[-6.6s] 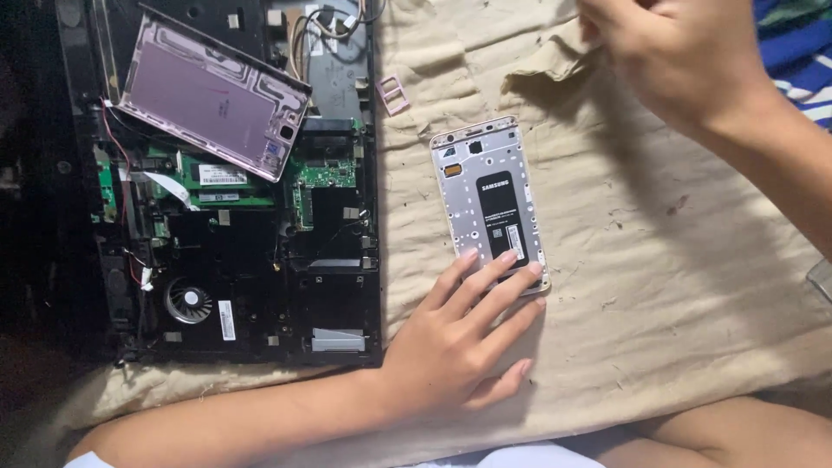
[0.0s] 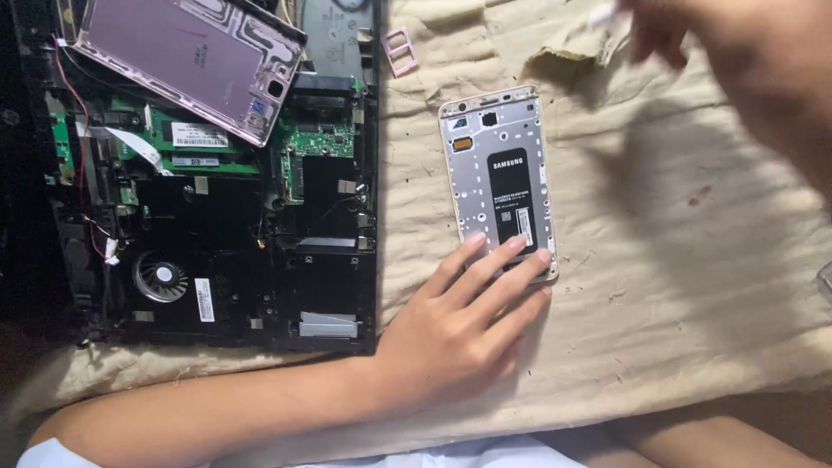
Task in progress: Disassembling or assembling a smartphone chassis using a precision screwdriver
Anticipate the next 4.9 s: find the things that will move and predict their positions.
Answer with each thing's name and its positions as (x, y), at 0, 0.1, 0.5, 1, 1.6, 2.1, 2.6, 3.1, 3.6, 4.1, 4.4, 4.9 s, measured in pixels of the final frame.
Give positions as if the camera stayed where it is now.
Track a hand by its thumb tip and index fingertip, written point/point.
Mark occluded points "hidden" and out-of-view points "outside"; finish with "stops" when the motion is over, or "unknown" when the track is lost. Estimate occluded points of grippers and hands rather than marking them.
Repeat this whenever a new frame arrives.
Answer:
white precision screwdriver: (606, 13) (656, 65) (565, 180) (541, 199) (538, 199) (534, 202) (531, 215) (533, 206) (533, 210) (531, 209) (530, 209) hidden
left hand: (513, 335)/(543, 285) (512, 336)/(541, 285) (526, 336)/(544, 306) (530, 359)/(543, 341) (528, 357)/(544, 341) (527, 357)/(545, 339) (527, 359)/(545, 341) (507, 297)/(512, 270) (503, 294)/(510, 272) (502, 296)/(510, 275) (504, 298)/(509, 276) (534, 341)/(532, 287)
right hand: (610, 15)/(619, 52) (588, 74)/(606, 82) (525, 199)/(525, 180) (502, 215)/(502, 203) (498, 214)/(498, 199) (494, 217)/(494, 203) (494, 223)/(497, 213) (491, 214)/(496, 203) (493, 219)/(495, 209) (492, 220)/(494, 209) (488, 216)/(492, 209) (462, 227)/(491, 197)

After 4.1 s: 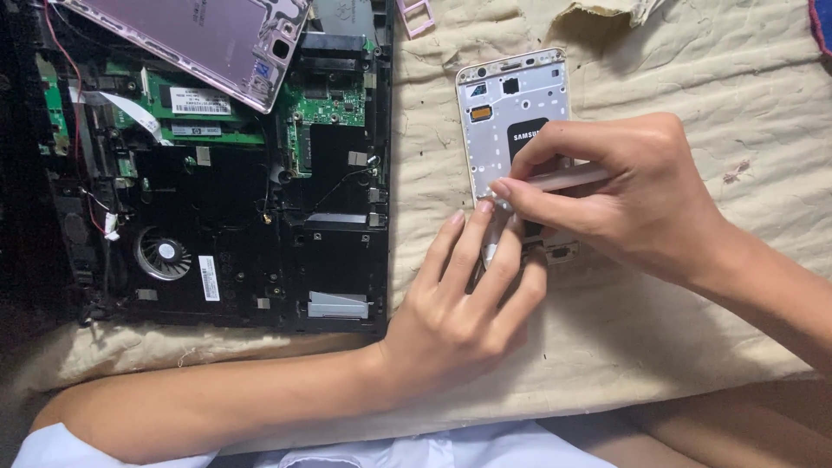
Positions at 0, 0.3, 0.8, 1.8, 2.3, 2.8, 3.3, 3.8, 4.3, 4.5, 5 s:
left hand: (518, 276)/(528, 253) (520, 278)/(527, 254) (553, 323)/(552, 266) unknown
right hand: (510, 193)/(513, 181) (506, 189)/(511, 181) (478, 200)/(511, 167) (501, 237)/(503, 219) (503, 243)/(495, 222) (464, 221)/(460, 197) (475, 222)/(483, 199) (467, 235)/(479, 213) (483, 243)/(475, 212) (502, 226)/(485, 200) (499, 223)/(492, 207)

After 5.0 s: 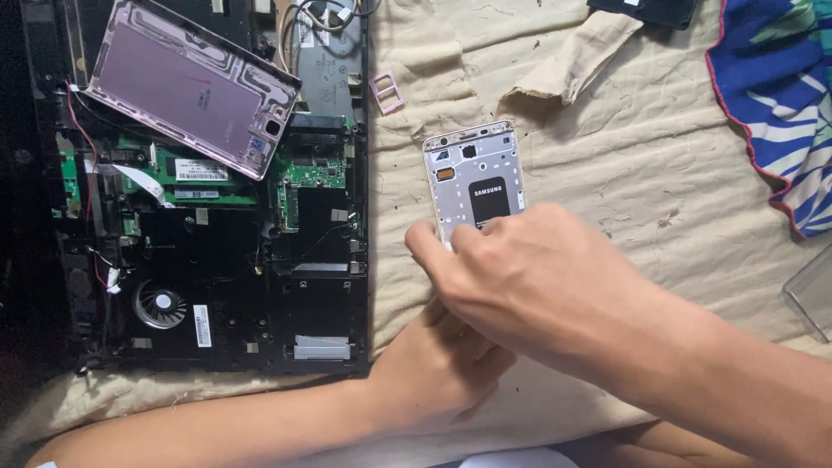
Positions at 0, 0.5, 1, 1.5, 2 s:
left hand: (489, 372)/(519, 334) (526, 444)/(500, 444) (520, 442)/(498, 442) (510, 453)/(510, 437) (502, 454)/(502, 439)
right hand: (465, 261)/(458, 248) (449, 256)/(470, 258) (470, 293)/(467, 273) (495, 304)/(464, 272) (479, 298)/(462, 260)

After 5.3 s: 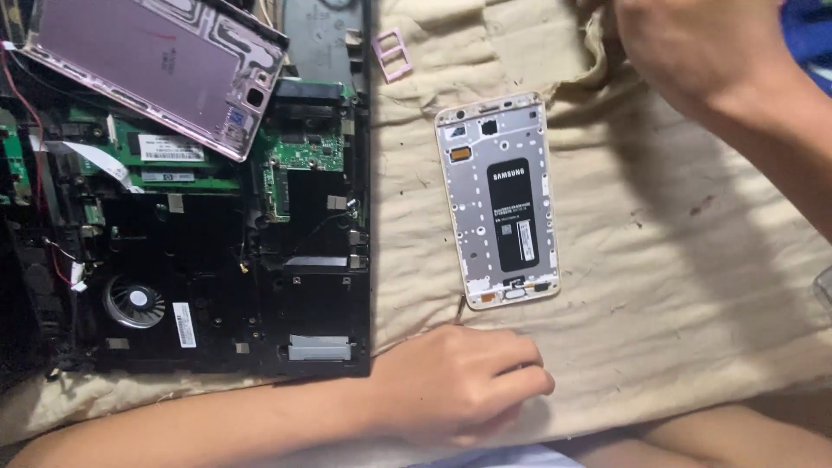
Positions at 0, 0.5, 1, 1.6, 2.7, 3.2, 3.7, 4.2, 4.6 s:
white precision screwdriver: hidden hidden hidden (618, 312) (667, 301) (697, 274) (727, 273) (740, 323) hidden
left hand: (515, 400)/(532, 383) (517, 400)/(535, 387) (540, 389)/(551, 382) (533, 347)/(543, 287) (529, 338)/(558, 317) (607, 389)/(608, 319) (589, 328)/(549, 353) (564, 381)/(574, 375) (550, 354)/(573, 339)

